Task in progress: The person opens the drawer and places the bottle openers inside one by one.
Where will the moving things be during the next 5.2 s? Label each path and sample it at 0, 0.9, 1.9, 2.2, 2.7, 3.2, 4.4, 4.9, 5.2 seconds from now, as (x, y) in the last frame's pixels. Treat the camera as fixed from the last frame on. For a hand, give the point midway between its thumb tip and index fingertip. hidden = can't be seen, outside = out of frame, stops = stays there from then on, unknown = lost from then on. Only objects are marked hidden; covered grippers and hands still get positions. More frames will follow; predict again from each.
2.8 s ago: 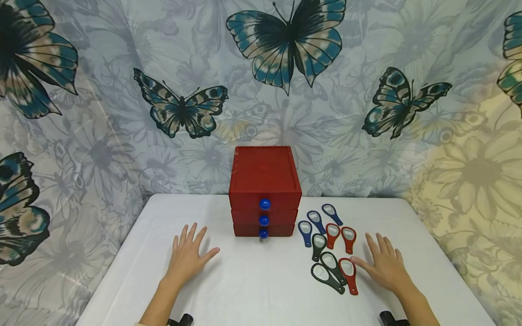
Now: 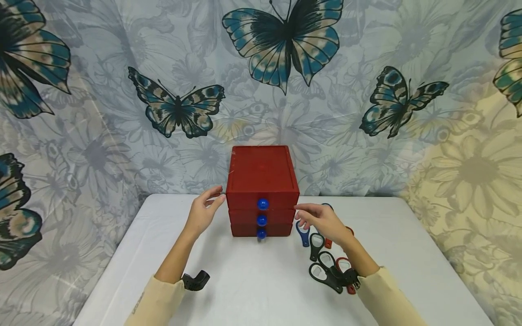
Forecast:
red drawer with blue knob: (263, 200) (263, 200) (262, 205) (263, 210) (264, 218) (264, 229) stops
right hand: (304, 212) (272, 210) (268, 216) (268, 225) (268, 239) (269, 256) (300, 265) (336, 227) (348, 222)

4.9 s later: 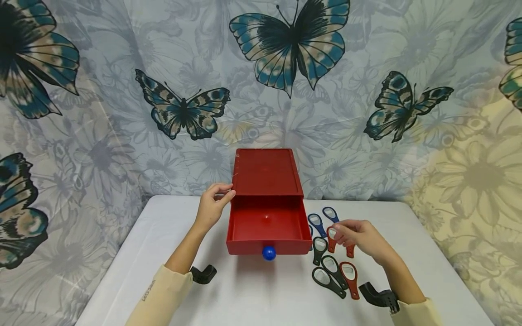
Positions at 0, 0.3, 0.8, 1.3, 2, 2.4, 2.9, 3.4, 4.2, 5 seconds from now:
red bottle opener: (350, 247) (350, 247) (350, 247) (350, 239) (354, 240) (356, 240) (353, 234) (349, 215) (329, 192) (296, 188)
right hand: (341, 231) (352, 226) (364, 244) (362, 247) (365, 250) (365, 250) (364, 240) (359, 219) (340, 197) (307, 193)

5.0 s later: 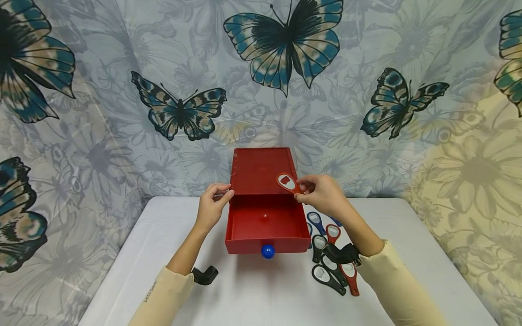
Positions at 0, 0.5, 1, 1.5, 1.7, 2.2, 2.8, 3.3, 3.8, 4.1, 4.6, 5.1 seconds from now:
red bottle opener: (292, 187) (269, 198) (254, 210) (249, 225) (248, 227) stops
blue bottle opener: (336, 221) (336, 221) (336, 221) (336, 221) (336, 221) (336, 221) (336, 221) (336, 221) (336, 221) (336, 221) (336, 221) (329, 212)
right hand: (304, 191) (281, 203) (265, 215) (258, 229) (257, 232) (264, 214) (317, 169) (332, 175) (337, 193) (339, 200) (337, 213) (341, 217)

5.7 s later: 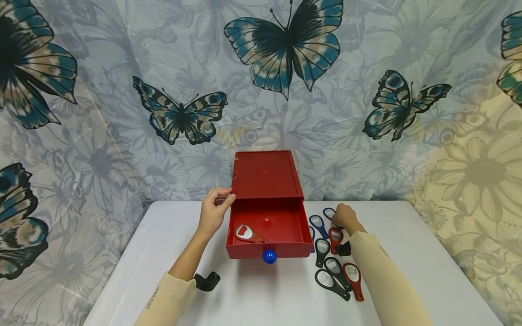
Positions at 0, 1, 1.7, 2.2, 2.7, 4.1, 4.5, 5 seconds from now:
blue bottle opener: (333, 216) (332, 212) (328, 200) (319, 189) (312, 179) (272, 199) (262, 212) (263, 222)
right hand: (345, 220) (343, 218) (337, 206) (329, 193) (321, 182) (285, 205) (276, 218) (273, 226)

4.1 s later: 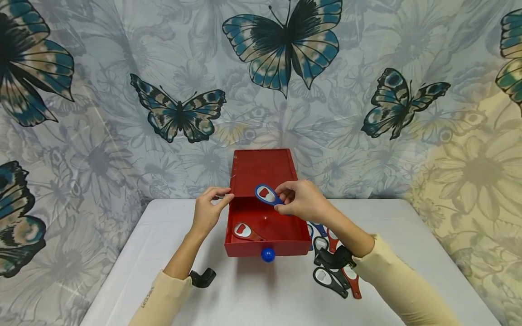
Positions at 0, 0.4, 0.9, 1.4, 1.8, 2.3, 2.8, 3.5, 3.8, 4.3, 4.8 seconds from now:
blue bottle opener: (271, 197) (261, 210) (261, 220) (265, 223) stops
right hand: (283, 204) (275, 216) (272, 224) (277, 228) (275, 223) (296, 207) (315, 203) (334, 216) (340, 226) (344, 235) (345, 240)

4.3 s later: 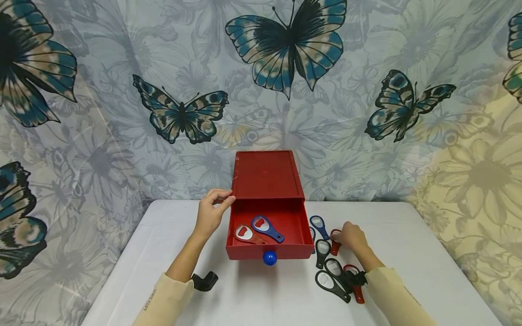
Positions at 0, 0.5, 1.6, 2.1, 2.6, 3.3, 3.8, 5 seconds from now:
red bottle opener: (336, 240) (337, 239) (337, 238) (337, 238) (339, 235) (342, 215) (342, 201) (322, 177)
right hand: (346, 238) (348, 243) (353, 247) (351, 249) (351, 243) (352, 221) (352, 206) (334, 184)

